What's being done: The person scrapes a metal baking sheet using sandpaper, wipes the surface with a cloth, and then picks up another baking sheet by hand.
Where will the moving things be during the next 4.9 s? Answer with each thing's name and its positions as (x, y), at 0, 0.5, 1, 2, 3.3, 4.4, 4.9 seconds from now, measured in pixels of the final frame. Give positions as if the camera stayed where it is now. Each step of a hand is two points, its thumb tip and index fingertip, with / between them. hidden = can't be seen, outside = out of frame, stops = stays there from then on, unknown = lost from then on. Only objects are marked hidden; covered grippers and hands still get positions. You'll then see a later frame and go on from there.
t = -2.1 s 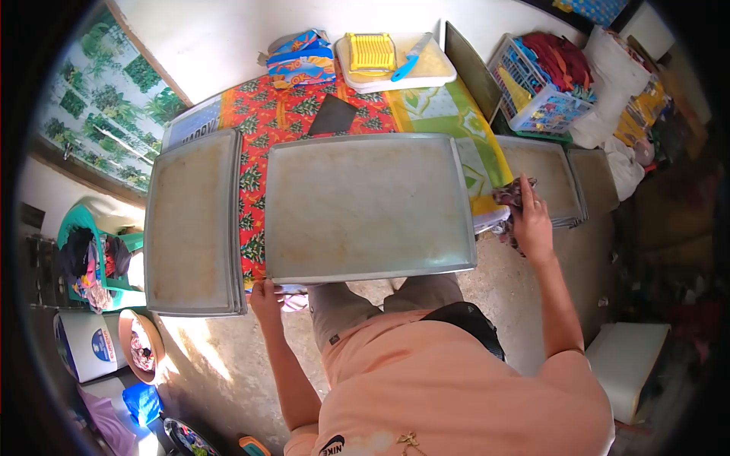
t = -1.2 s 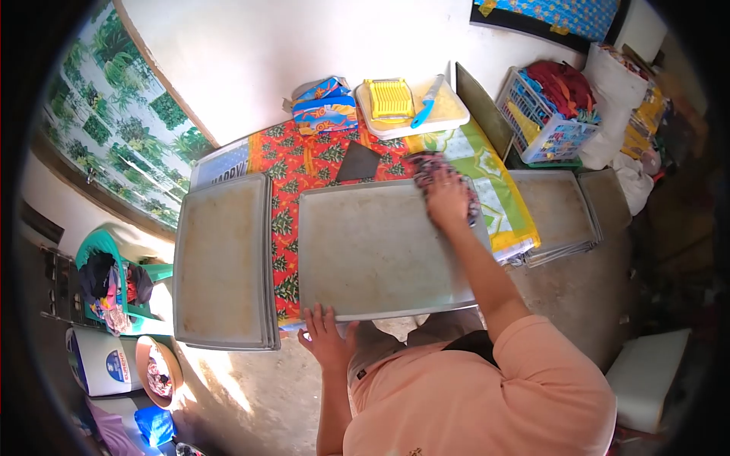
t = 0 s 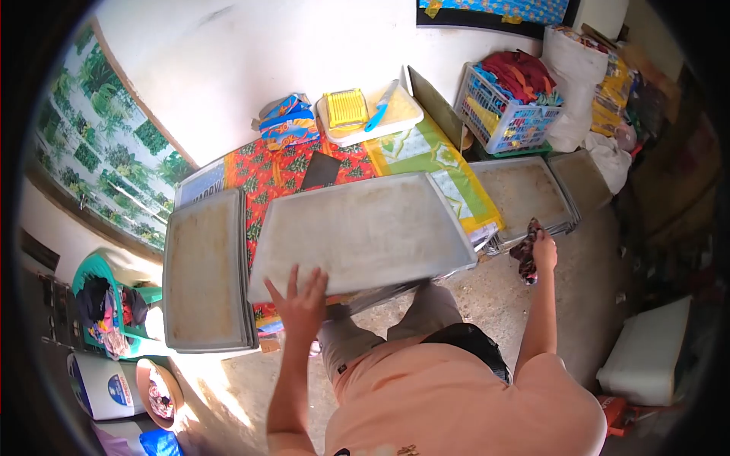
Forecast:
metal baking sheet: (359, 237) (333, 171) (331, 167) (318, 168) (318, 159) stops
pink and black patterned cloth: (527, 253) (467, 169) (302, 142) (262, 206) (379, 165) (403, 163) (412, 201)
left hand: (318, 292)/(324, 274) (288, 146)/(272, 141) (270, 103)/(264, 138) (276, 120)/(273, 126) (287, 115)/(263, 139) (286, 116)/(266, 133) (285, 117)/(269, 124)
right hand: (539, 231)/(542, 233) (492, 147)/(494, 139) (251, 166)/(265, 137) (243, 236)/(227, 227) (375, 171)/(385, 157) (412, 159)/(419, 150) (415, 182)/(420, 183)

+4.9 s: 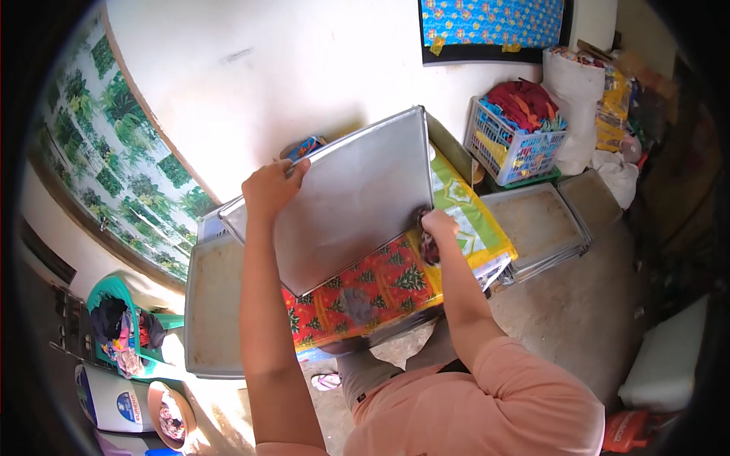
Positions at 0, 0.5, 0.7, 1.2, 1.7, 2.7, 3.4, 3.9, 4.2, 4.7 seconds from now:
metal baking sheet: (342, 203) (333, 209) (331, 208) (328, 208) (333, 211) (336, 209) (339, 204) (348, 199) (355, 205) (382, 219)
pink and black patterned cloth: (428, 237) (398, 161) (381, 164) (387, 169) (289, 240) (347, 268) (397, 231) (446, 228) (468, 225) (455, 224)
left hand: (309, 162)/(293, 168) (312, 165)/(295, 172) (311, 164)/(295, 173) (304, 159)/(294, 181) (301, 160)/(298, 177) (300, 162)/(291, 168) (298, 159)/(293, 165) (300, 166)/(284, 177) (308, 189)/(292, 196) (375, 230)/(362, 216)
right hand: (429, 219)/(434, 219) (415, 130)/(428, 114) (394, 137)/(403, 122) (405, 142)/(410, 129) (260, 221)/(268, 201) (327, 295)/(324, 290) (408, 250)/(401, 238) (429, 234)/(429, 223) (448, 211)/(466, 195) (425, 219)/(418, 205)

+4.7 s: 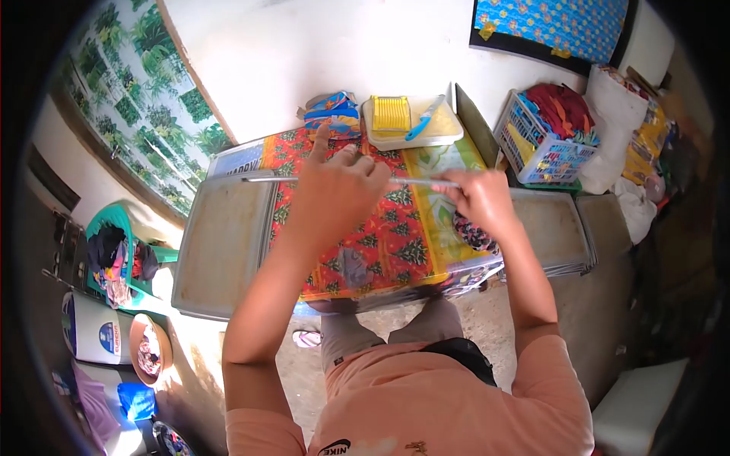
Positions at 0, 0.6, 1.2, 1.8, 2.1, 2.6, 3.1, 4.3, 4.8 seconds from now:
metal baking sheet: (399, 181) (364, 200) (360, 208) (353, 259) (303, 262) (339, 272) (341, 272) (221, 248) (227, 244)
pink and black patterned cloth: (472, 231) (472, 231) (472, 231) (472, 231) (477, 206) (361, 212) (350, 213) (468, 211) (467, 212)
left hand: (391, 190)/(380, 172) (268, 206)/(293, 200) (276, 194)/(306, 188) (270, 304)/(276, 288) (238, 324)/(244, 304) (269, 310)/(278, 299) (281, 305)/(274, 294) (186, 299)/(190, 287) (188, 313)/(173, 322)
right hand: (443, 192)/(439, 177) (456, 237)/(442, 222) (453, 225)/(438, 212) (415, 267)/(397, 258) (445, 217)/(464, 185) (382, 233)/(366, 213) (328, 208)/(327, 198) (456, 209)/(462, 194) (458, 208)/(461, 194)

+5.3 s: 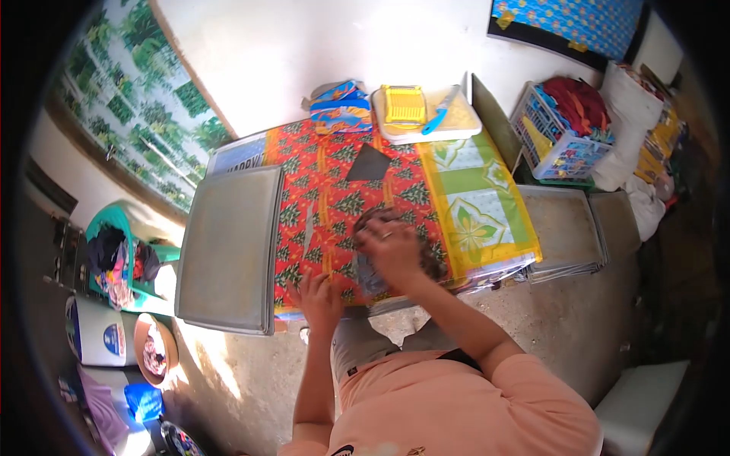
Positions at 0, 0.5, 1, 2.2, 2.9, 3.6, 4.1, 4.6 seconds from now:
pink and black patterned cloth: (397, 237) (470, 182) (540, 240) (477, 220) stops
stained metal baking sheet: (561, 228) (561, 228) (561, 228) (554, 232) (603, 226) (597, 193) (632, 237) (565, 271)
left hand: (334, 287)/(323, 270) (354, 274)/(333, 255) (375, 264)/(374, 254) (527, 292)/(532, 288) (521, 297)/(525, 292) (509, 296)/(512, 290) (509, 301)/(513, 294) (486, 286)/(496, 283)
right hand: (372, 246)/(363, 233) (456, 169)/(462, 159) (542, 227)/(547, 215) (541, 270)/(542, 272) (592, 265)/(591, 264) (591, 247)/(590, 258) (642, 279)/(640, 278) (611, 336)/(607, 322)

